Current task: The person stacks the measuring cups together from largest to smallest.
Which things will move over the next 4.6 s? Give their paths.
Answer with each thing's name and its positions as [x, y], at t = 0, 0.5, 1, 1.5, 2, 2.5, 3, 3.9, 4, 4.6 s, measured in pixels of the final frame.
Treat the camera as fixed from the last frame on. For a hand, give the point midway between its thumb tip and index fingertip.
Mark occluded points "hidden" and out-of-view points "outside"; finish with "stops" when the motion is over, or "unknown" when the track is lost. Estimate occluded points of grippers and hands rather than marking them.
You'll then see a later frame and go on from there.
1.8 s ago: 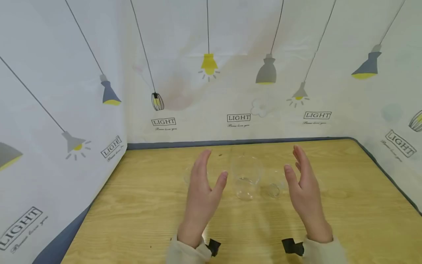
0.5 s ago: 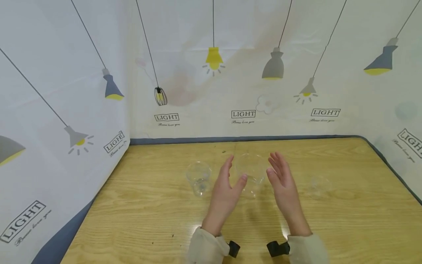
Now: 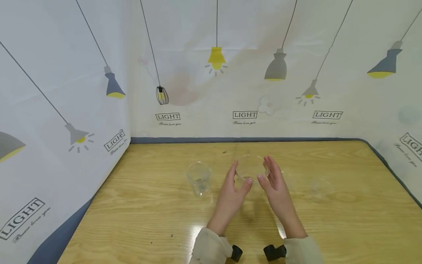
largest clear measuring cup: [251, 175] [250, 176] [247, 178] [246, 178] [246, 178] [245, 178] [245, 179] stops
left hand: [243, 167] [239, 166] [237, 166] [235, 166] [234, 167] [234, 170] [234, 171] [232, 173] stops
right hand: [261, 163] [256, 167] [253, 169] [251, 171] [252, 173] [251, 173] [249, 174] [248, 175] stops

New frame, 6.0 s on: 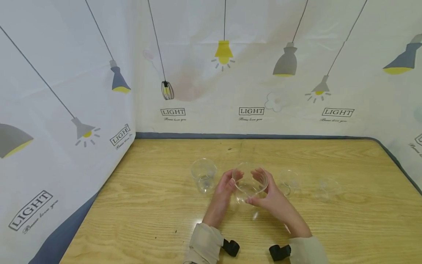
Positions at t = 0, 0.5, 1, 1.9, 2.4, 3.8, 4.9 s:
left hand: [236, 174] [236, 173] [237, 174] [237, 176] [238, 178] [230, 174] [205, 162]

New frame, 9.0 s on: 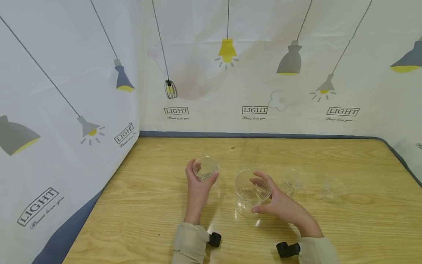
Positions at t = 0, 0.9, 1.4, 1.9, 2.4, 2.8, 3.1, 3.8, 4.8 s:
second-largest clear measuring cup: [207, 172] [211, 174] [212, 174] [212, 174] [212, 174] [211, 173] [211, 171] [213, 168] [215, 164]
left hand: [206, 164] [210, 165] [209, 164] [212, 165] [213, 166] [211, 164] [210, 162] [213, 161] [216, 158]

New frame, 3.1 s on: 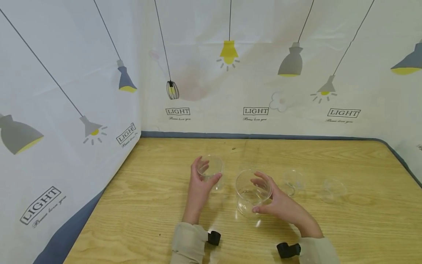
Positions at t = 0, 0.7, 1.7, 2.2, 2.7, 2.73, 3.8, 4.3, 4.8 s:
second-largest clear measuring cup: [212, 172] [214, 169] [216, 164] [219, 164] [223, 165] [224, 165] [235, 170] [238, 171] [243, 174]
left hand: [211, 162] [215, 161] [217, 159] [220, 158] [223, 159] [224, 159] [235, 163] [238, 166] [243, 169]

